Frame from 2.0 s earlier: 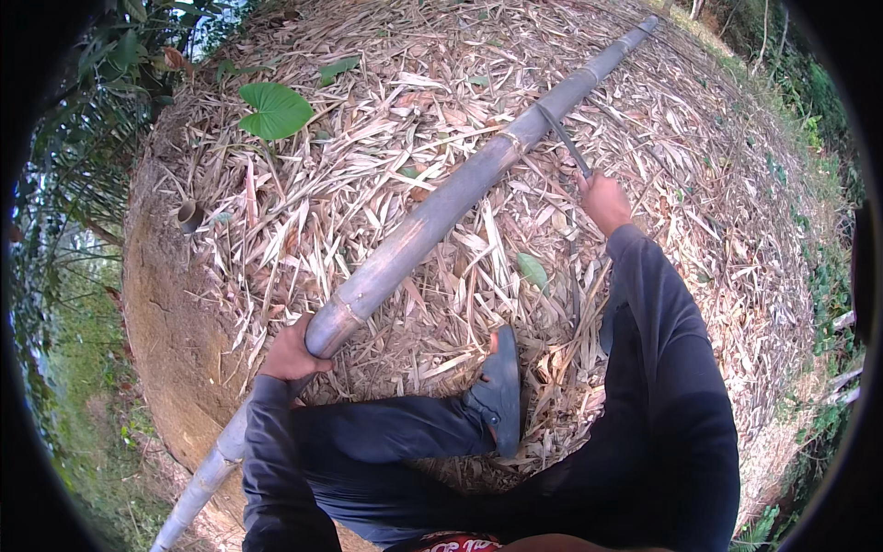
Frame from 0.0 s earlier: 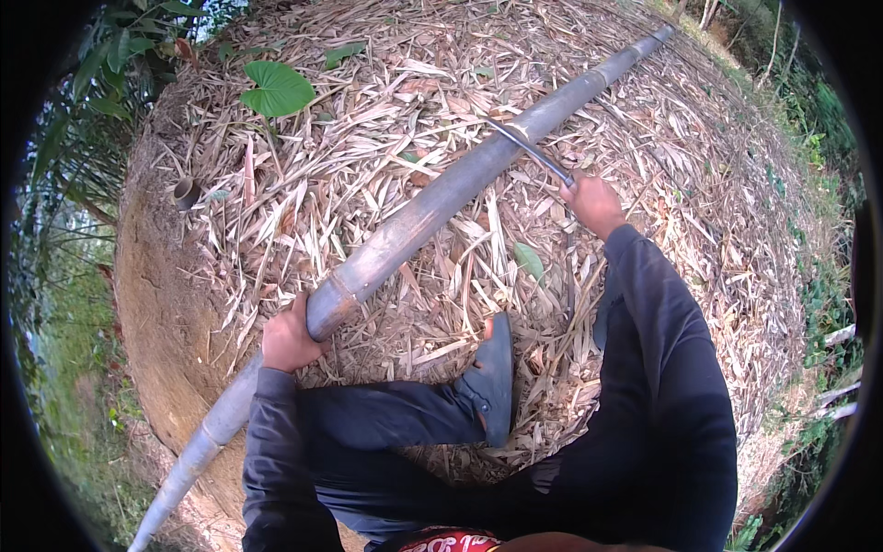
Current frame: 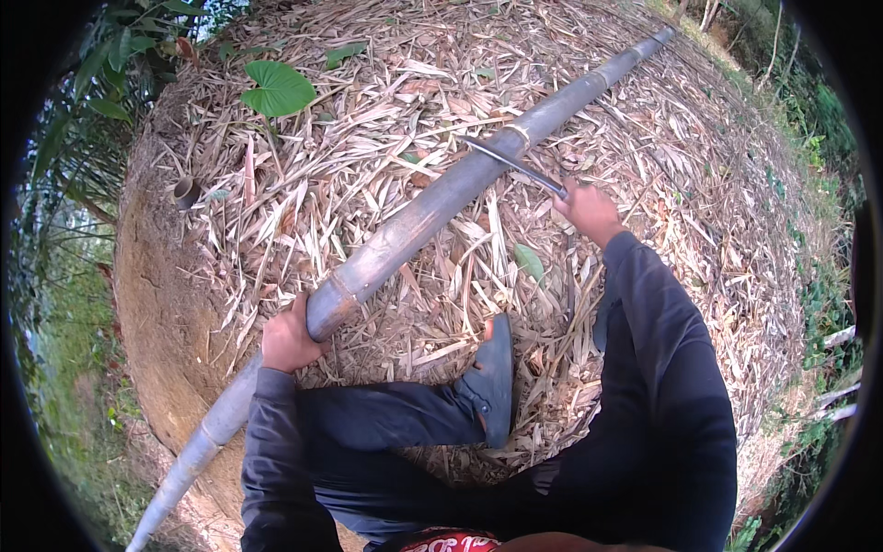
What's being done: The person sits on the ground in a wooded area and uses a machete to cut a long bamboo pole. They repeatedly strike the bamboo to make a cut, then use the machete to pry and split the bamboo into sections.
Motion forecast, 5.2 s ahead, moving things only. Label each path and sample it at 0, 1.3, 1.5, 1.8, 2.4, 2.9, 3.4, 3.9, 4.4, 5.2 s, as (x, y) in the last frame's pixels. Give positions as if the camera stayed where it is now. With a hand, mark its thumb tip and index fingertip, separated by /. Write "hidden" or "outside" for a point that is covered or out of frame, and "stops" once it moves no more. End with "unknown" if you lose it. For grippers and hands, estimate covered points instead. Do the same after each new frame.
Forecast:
machete with reddish handle: (527, 171) (542, 153) (520, 183) (498, 210) (584, 148) (528, 187) (509, 213) (582, 165) (537, 193) (546, 190)
left hand: (320, 340)/(301, 289) (320, 344)/(326, 309) (322, 343)/(325, 306) (323, 341)/(323, 300) (332, 346)/(318, 297) (329, 343)/(311, 294) stops
right hand: (556, 195)/(570, 193) (558, 192)/(574, 186) (559, 202)/(572, 190) (545, 217)/(556, 201) (583, 181)/(596, 177) (560, 221)/(571, 211) (559, 221)/(567, 205) (591, 202)/(601, 197) (571, 222)/(581, 216) (577, 226)/(586, 217)

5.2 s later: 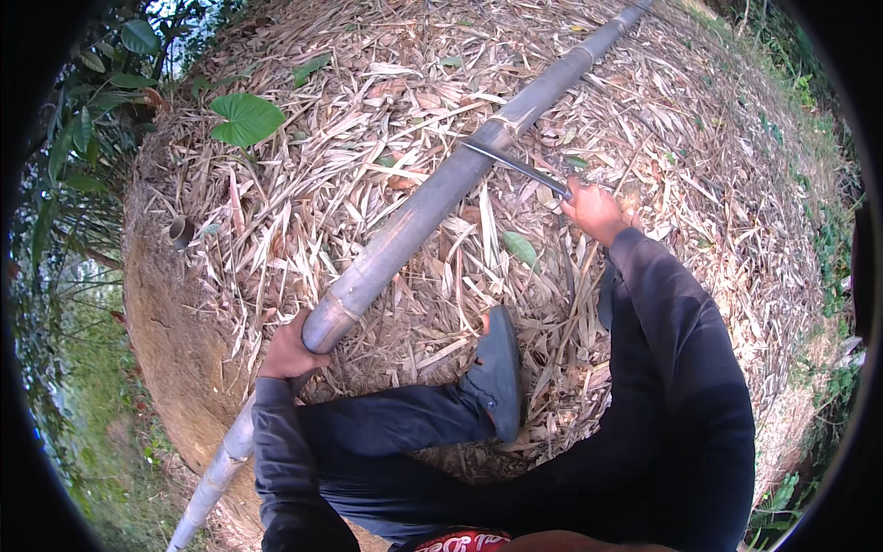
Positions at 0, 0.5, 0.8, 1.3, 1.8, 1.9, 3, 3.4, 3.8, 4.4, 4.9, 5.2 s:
long grey bamboo pole: (373, 272) (374, 268) (374, 267) (373, 268) (373, 269) (376, 271) (374, 261) (369, 266) (369, 264) (371, 260) (360, 258) (363, 258)
machete with reddish handle: (528, 171) (510, 156) (525, 138) (528, 132) (530, 132) (525, 151) (538, 133) (512, 148) (528, 136) (540, 127) (512, 139) (521, 128)
left hand: (328, 357)/(311, 311) (329, 356)/(311, 311) (332, 354)/(314, 308) (332, 357)/(311, 310) (335, 356)/(312, 313) (334, 356)/(312, 312) (317, 346)/(326, 324) (315, 349)/(322, 326) (317, 346)/(326, 327) (317, 343)/(329, 329) (329, 345)/(294, 303) (329, 346)/(297, 306)
right hand: (566, 203)/(575, 192) (550, 184)/(558, 171) (553, 171)/(562, 162) (554, 166)/(565, 156) (558, 170)/(567, 162) (559, 176)/(569, 167) (557, 170)/(569, 162) (548, 180)/(557, 169) (557, 165)/(568, 155) (554, 164)/(565, 157) (546, 175)/(555, 166) (544, 162)/(555, 155)

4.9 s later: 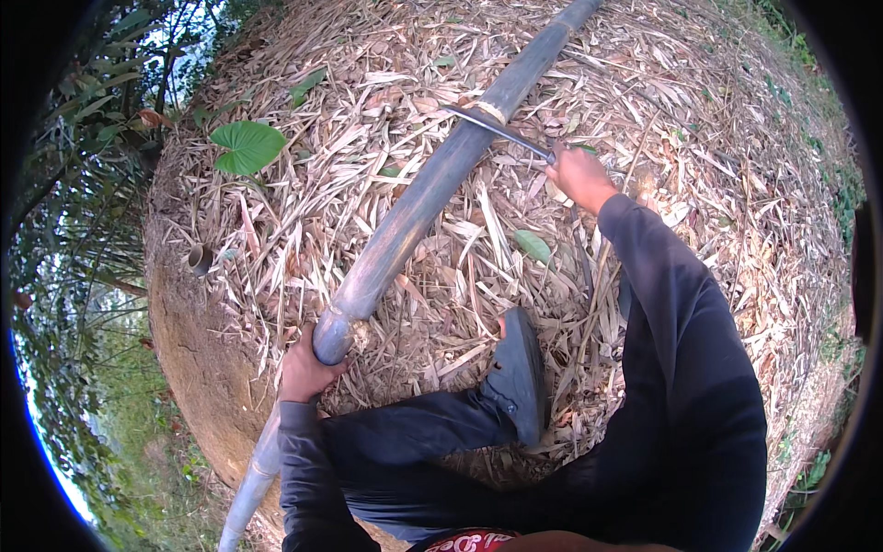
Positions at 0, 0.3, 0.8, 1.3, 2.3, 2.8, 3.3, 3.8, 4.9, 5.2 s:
machete with reddish handle: (512, 137) (520, 124) (520, 128) (506, 156) (519, 133) (517, 130) (518, 143) (523, 149) (522, 126) (539, 131)
left hand: (348, 361)/(311, 323) (349, 362)/(315, 325) (349, 360)/(315, 328) (342, 367)/(327, 324) (332, 367)/(328, 332) (336, 368)/(332, 336) (339, 369)/(334, 335) (338, 368)/(335, 333) (322, 370)/(324, 339) (349, 368)/(309, 322)

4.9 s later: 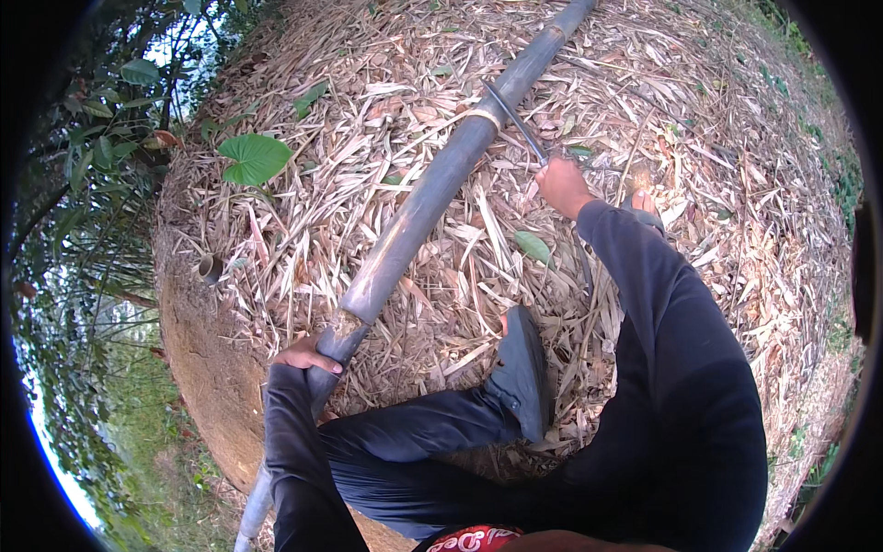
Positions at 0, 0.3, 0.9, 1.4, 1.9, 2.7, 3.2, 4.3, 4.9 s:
long grey bamboo pole: (377, 277) (390, 279) (383, 273) (377, 269) (370, 265) (362, 269) stops
machete with reddish handle: (523, 131) (539, 136) (484, 172) (521, 120) (514, 137) (501, 143) (501, 159) (504, 154) (519, 122)
left hand: (335, 370)/(337, 341) (362, 368)/(323, 323) (350, 358)/(323, 324) (349, 357)/(325, 331) (341, 355)/(330, 314) (336, 355)/(334, 313) (335, 358)/(333, 318) (322, 349)/(331, 319) (328, 350)/(337, 321)
right hand: (539, 174)/(550, 173) (558, 180)/(569, 176) (525, 192)/(537, 181) (547, 160)/(557, 154) (543, 166)/(554, 160) (539, 171)/(547, 161) (540, 174)/(551, 169) (539, 183)/(552, 176) (542, 163)/(553, 154)

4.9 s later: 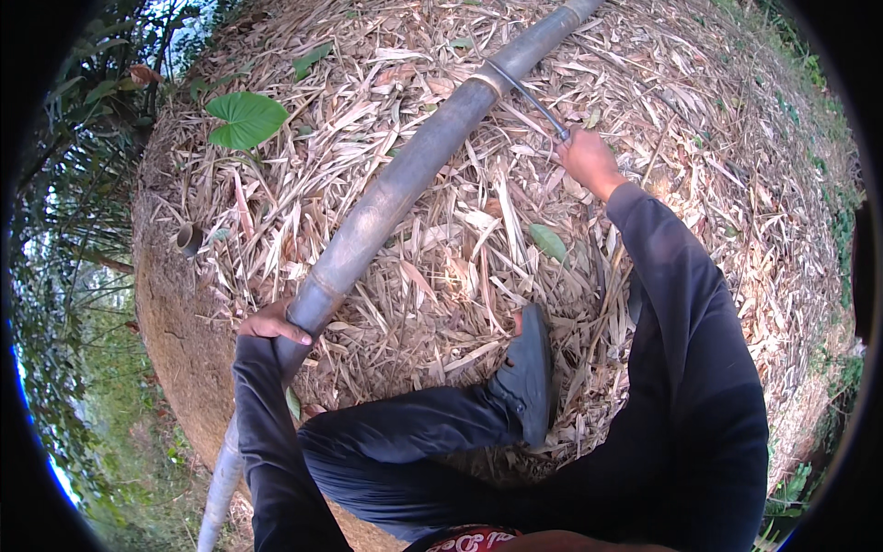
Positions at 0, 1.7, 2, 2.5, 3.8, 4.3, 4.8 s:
long grey bamboo pole: (352, 250) (386, 279) (371, 303) (308, 463) (378, 284) (366, 292) (363, 292)
machete with reddish handle: (538, 106) (582, 109) (579, 190) (575, 211) (463, 230) (393, 293) (419, 246)
left hand: (309, 343)/(318, 309) (356, 345)/(327, 312) (350, 350)/(315, 324) unknown
right hand: (558, 153)/(570, 146) (610, 152)/(620, 149) (610, 212)/(622, 204) (606, 234)/(615, 229) (501, 256)/(503, 275) (422, 330)/(435, 348) (447, 271)/(454, 294)

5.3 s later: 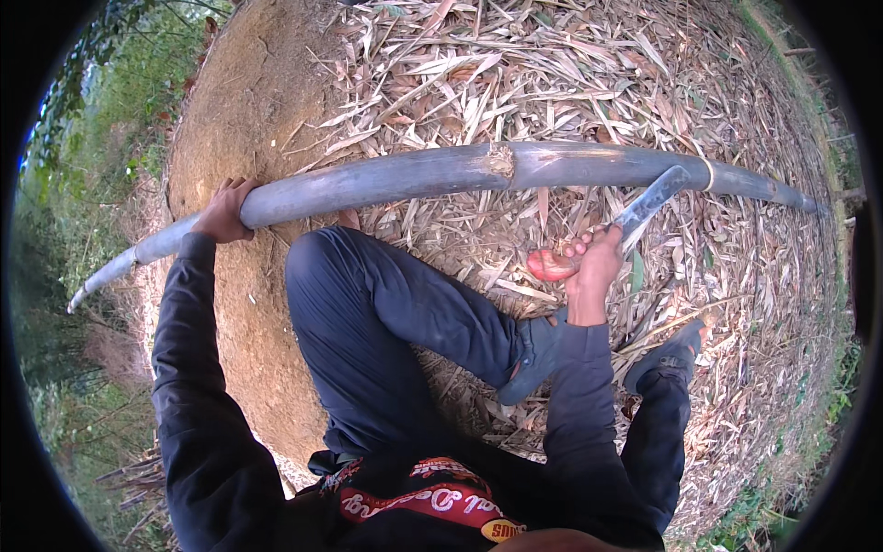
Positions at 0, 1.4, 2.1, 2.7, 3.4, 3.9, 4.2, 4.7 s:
long grey bamboo pole: (501, 166) (585, 156) (596, 163) (598, 178) stops
machete with reddish handle: (635, 215) (457, 184) (592, 177) (606, 192) (563, 178) (558, 179) (561, 187) (572, 172)
left hand: (247, 235)/(261, 189) (313, 215)/(344, 165) (325, 214)/(353, 167) (283, 370)/(256, 357) (299, 392)/(268, 376) (293, 390)/(264, 375) (290, 388)/(263, 373) (291, 375)/(265, 361)
right hand: (618, 222)/(598, 227) (498, 247)/(512, 227) (598, 222)/(614, 235) (594, 241)/(606, 252) (539, 220)/(543, 238) (537, 230)/(543, 245) (554, 233)/(564, 249) (568, 194)/(591, 206)

